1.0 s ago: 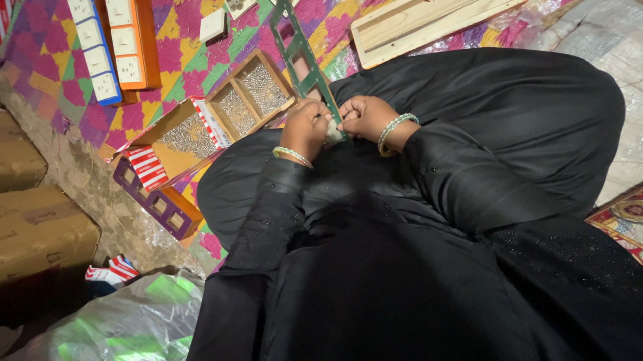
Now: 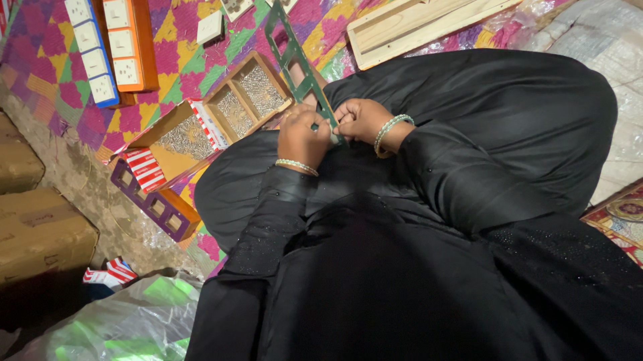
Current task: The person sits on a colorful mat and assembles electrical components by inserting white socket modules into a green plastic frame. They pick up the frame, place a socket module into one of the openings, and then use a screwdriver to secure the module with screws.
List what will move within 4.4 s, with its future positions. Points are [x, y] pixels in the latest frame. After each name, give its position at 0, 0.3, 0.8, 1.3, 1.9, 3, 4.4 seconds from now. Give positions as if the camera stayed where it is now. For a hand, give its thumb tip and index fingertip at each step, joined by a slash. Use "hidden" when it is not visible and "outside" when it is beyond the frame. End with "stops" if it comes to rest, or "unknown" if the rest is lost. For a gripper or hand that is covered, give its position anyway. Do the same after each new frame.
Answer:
left hand: [325, 121]/[322, 124] [327, 123]/[324, 124] [327, 124]/[326, 120] [314, 127]/[327, 121] [315, 123]/[329, 120] [318, 126]/[323, 121] [265, 92]/[265, 94]

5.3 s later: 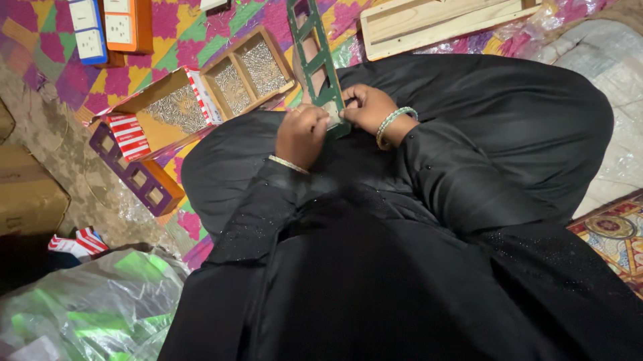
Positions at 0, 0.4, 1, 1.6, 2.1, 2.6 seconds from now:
green plastic frame: [318, 60] [314, 62] [331, 52] [333, 49] [328, 50] [323, 57]
white socket module: [332, 114] [331, 110] [336, 101] [335, 102] stops
left hand: [327, 118]/[325, 115] [340, 122]/[336, 120] [342, 116]/[340, 110] [344, 121]/[342, 115] stops

